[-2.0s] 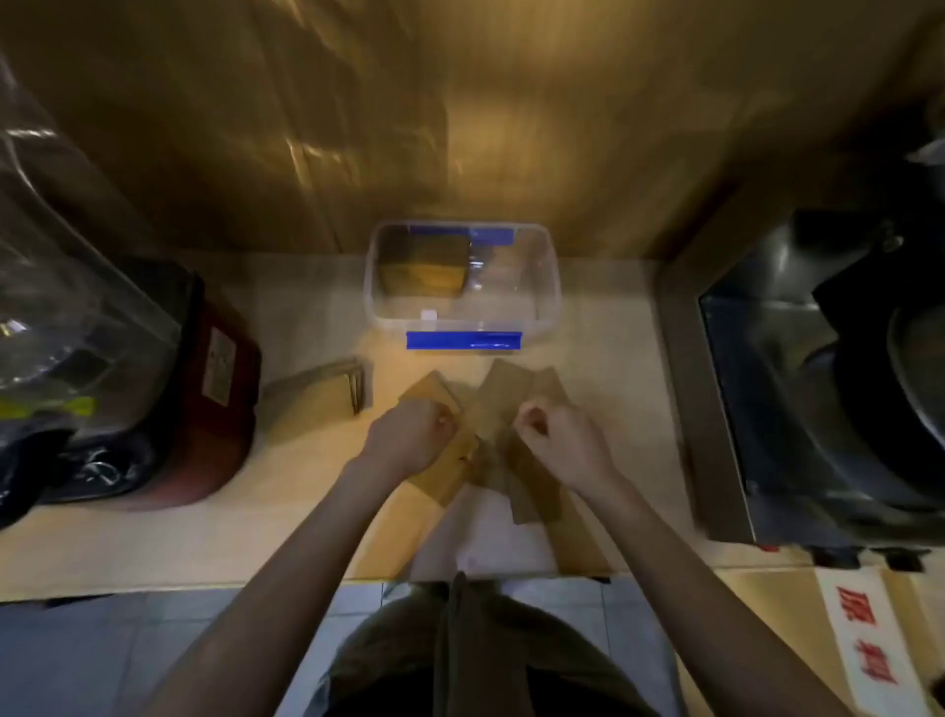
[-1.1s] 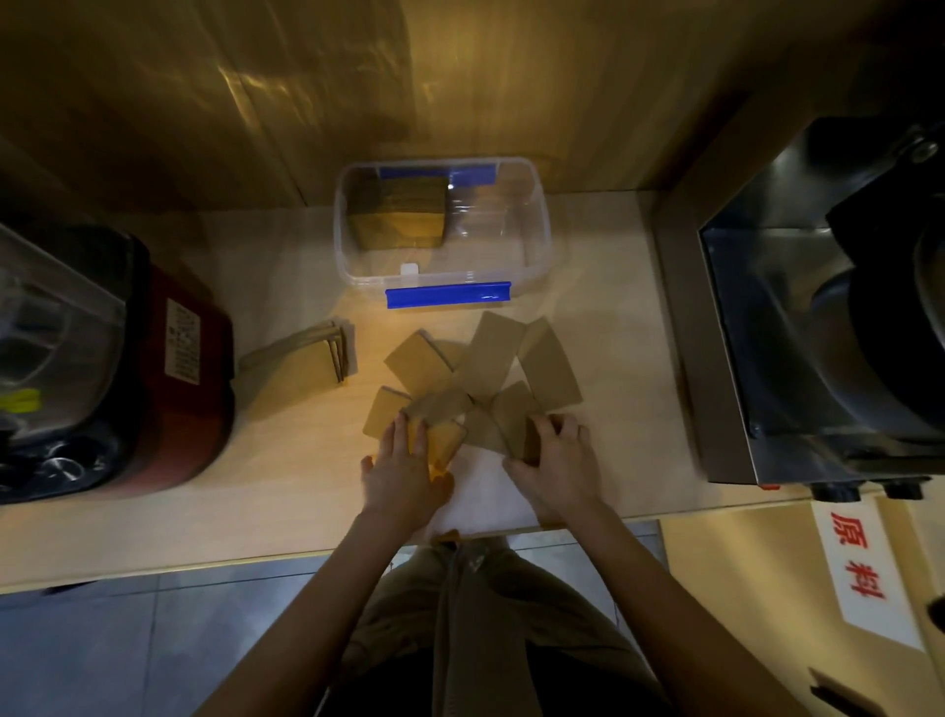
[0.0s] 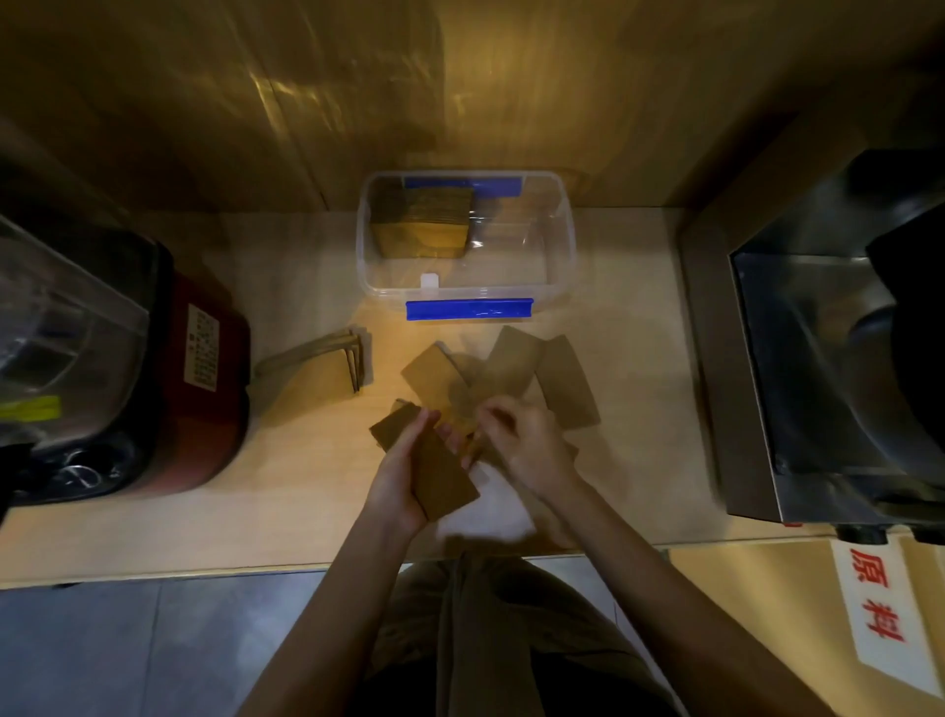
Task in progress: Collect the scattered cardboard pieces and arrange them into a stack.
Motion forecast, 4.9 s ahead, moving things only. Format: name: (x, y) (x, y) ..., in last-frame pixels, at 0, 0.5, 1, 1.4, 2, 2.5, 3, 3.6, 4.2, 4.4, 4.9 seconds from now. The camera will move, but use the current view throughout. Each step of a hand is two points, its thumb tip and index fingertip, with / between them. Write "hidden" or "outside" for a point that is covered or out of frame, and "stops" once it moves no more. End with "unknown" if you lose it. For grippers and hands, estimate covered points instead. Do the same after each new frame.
stack of brown cardboard pieces: (427, 463) (421, 453) (434, 449) (449, 457) (449, 466) (420, 466) (398, 500) (378, 507) (401, 493) (405, 491) (423, 500)
brown cardboard piece: (508, 368) (510, 364) (546, 362) (561, 372) (558, 372) (430, 436) hidden hidden hidden hidden hidden
brown cardboard piece: (439, 383) (439, 383) (439, 383) (439, 383) (439, 383) (439, 383) (439, 383) (433, 391) (430, 427) (418, 459) hidden
left hand: (435, 411)/(450, 414) (437, 411)/(450, 410) (446, 406)/(462, 404) (461, 415)/(472, 414) (454, 419)/(473, 422) (419, 422)/(458, 415) (401, 454)/(418, 457) (366, 463)/(392, 458) (384, 445)/(423, 440) (389, 443)/(435, 437) (437, 459)/(458, 465)
right hand: (478, 415)/(470, 416) (469, 374)/(505, 346) (524, 383)/(566, 354) (547, 409)/(575, 380) (544, 404)/(580, 375) (422, 485)/(439, 435) (415, 475)/(419, 490) (435, 430)/(455, 393) (430, 473)/(446, 434) (422, 509)/(436, 460) (435, 534)/(441, 498)

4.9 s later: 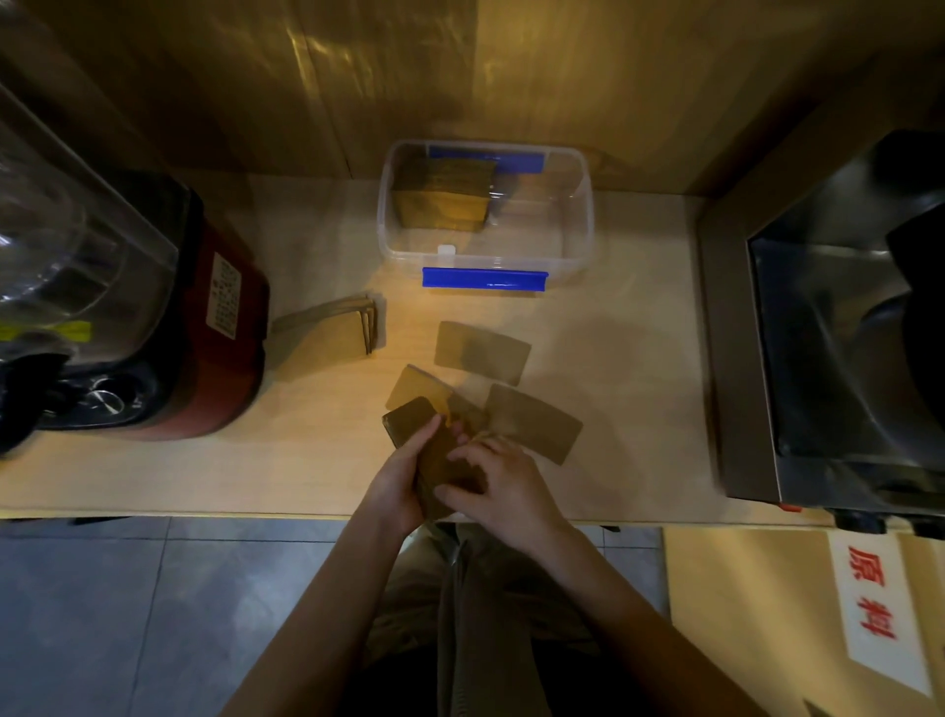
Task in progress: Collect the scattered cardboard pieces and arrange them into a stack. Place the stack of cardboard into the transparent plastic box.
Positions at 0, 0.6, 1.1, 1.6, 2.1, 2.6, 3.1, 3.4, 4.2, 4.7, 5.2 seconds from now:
stack of brown cardboard pieces: (428, 455) (427, 467) (409, 464) (389, 465) (390, 454) (409, 418) (411, 415) (409, 418) (420, 412) (449, 398) (484, 396)
brown cardboard piece: (533, 423) (529, 425) (469, 396) (428, 400) (426, 395) (414, 394) hidden hidden hidden hidden hidden
brown cardboard piece: (430, 396) (430, 396) (430, 396) (402, 398) hidden hidden hidden hidden hidden hidden hidden
left hand: (444, 418)/(464, 425) (439, 428)/(454, 429) (411, 422)/(432, 420) (384, 420)/(407, 421) (378, 407)/(405, 409) (385, 377)/(442, 382) (415, 380)/(428, 379) (413, 385)/(428, 382) (414, 382)/(455, 389) (460, 392)/(471, 380) (456, 416)/(449, 379)
right hand: (438, 487)/(445, 457) (538, 469)/(549, 442) (488, 433)/(507, 406) (443, 436)/(454, 398) (427, 432)/(450, 400) (417, 432)/(435, 393) (472, 364)/(466, 358) (495, 371)/(492, 335) (417, 433)/(436, 400) (480, 428)/(466, 420) (515, 414)/(517, 382)

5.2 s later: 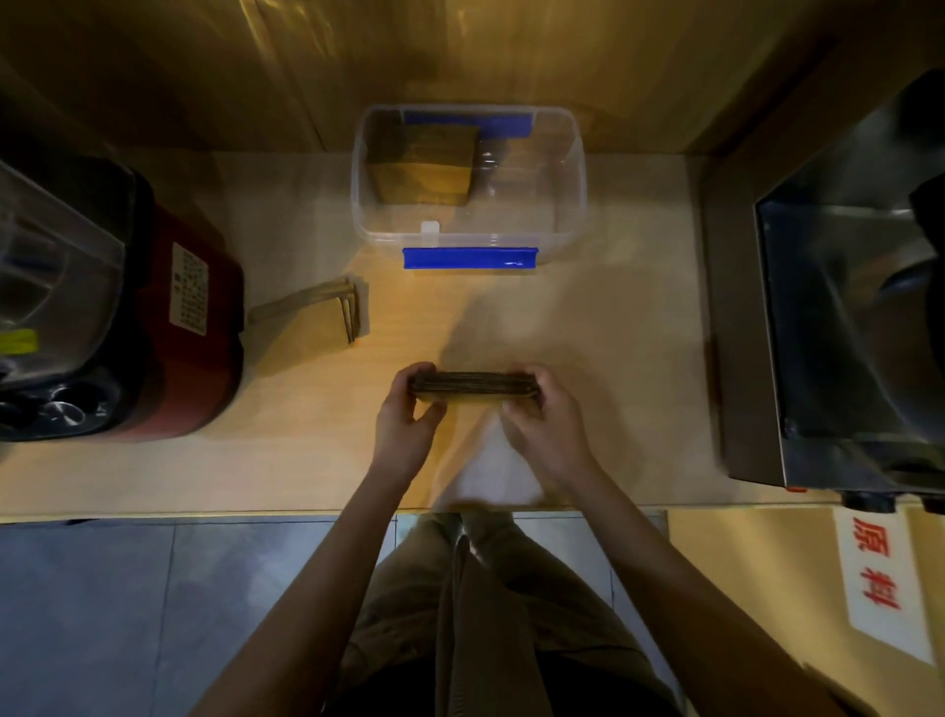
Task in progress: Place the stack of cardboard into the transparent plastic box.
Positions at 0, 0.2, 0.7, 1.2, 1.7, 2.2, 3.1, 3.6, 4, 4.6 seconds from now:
stack of brown cardboard pieces: (472, 384) (474, 385) (468, 383) (372, 340) (305, 330) (306, 320) (405, 352) (451, 377) stops
left hand: (444, 406)/(435, 367) (444, 408)/(434, 360) (437, 392)/(416, 354) (331, 350)/(321, 347) (290, 350)/(264, 359) (291, 336)/(240, 334) (391, 374)/(352, 335) (442, 406)/(402, 344) (432, 407)/(394, 351) (409, 397)/(401, 348)
right hand: (505, 402)/(506, 368) (508, 400)/(517, 363) (506, 391)/(512, 353) (409, 332)/(411, 306) (338, 308)/(341, 302) (329, 306)/(342, 283) (434, 372)/(438, 331) (478, 406)/(489, 356) (478, 403)/(505, 343) (486, 393)/(479, 351)

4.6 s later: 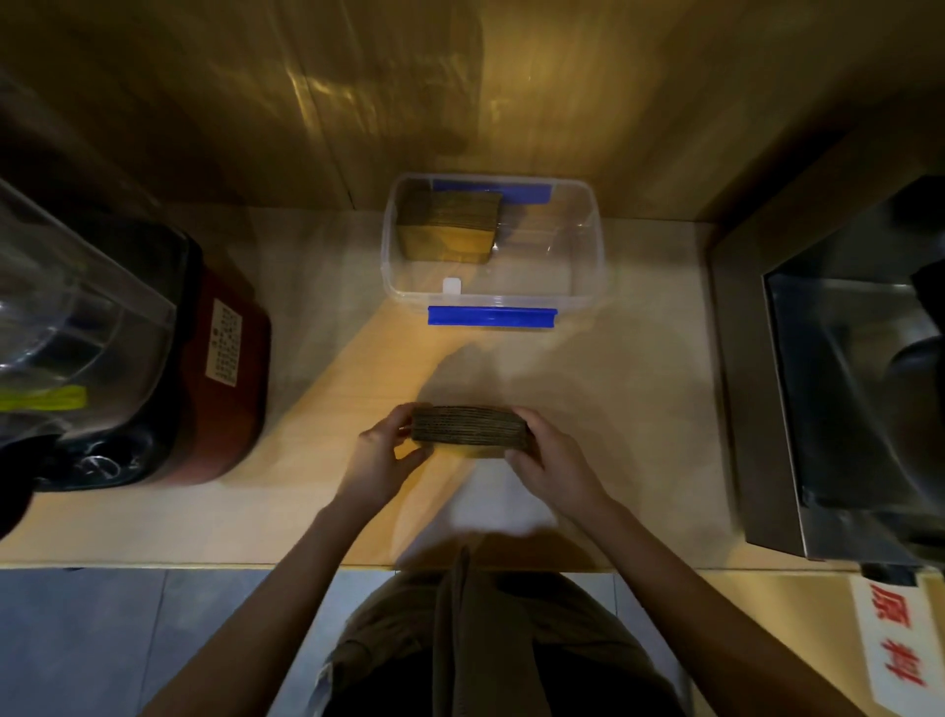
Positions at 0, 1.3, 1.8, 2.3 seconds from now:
stack of brown cardboard pieces: (470, 429) (453, 254) (447, 248) (447, 245)
left hand: (430, 452)/(424, 403) (406, 261)/(402, 235) (412, 264)/(394, 205) (411, 263)/(399, 211)
right hand: (507, 451)/(499, 408) (480, 268)/(478, 236) (493, 249)/(484, 241) (502, 215)/(481, 231)

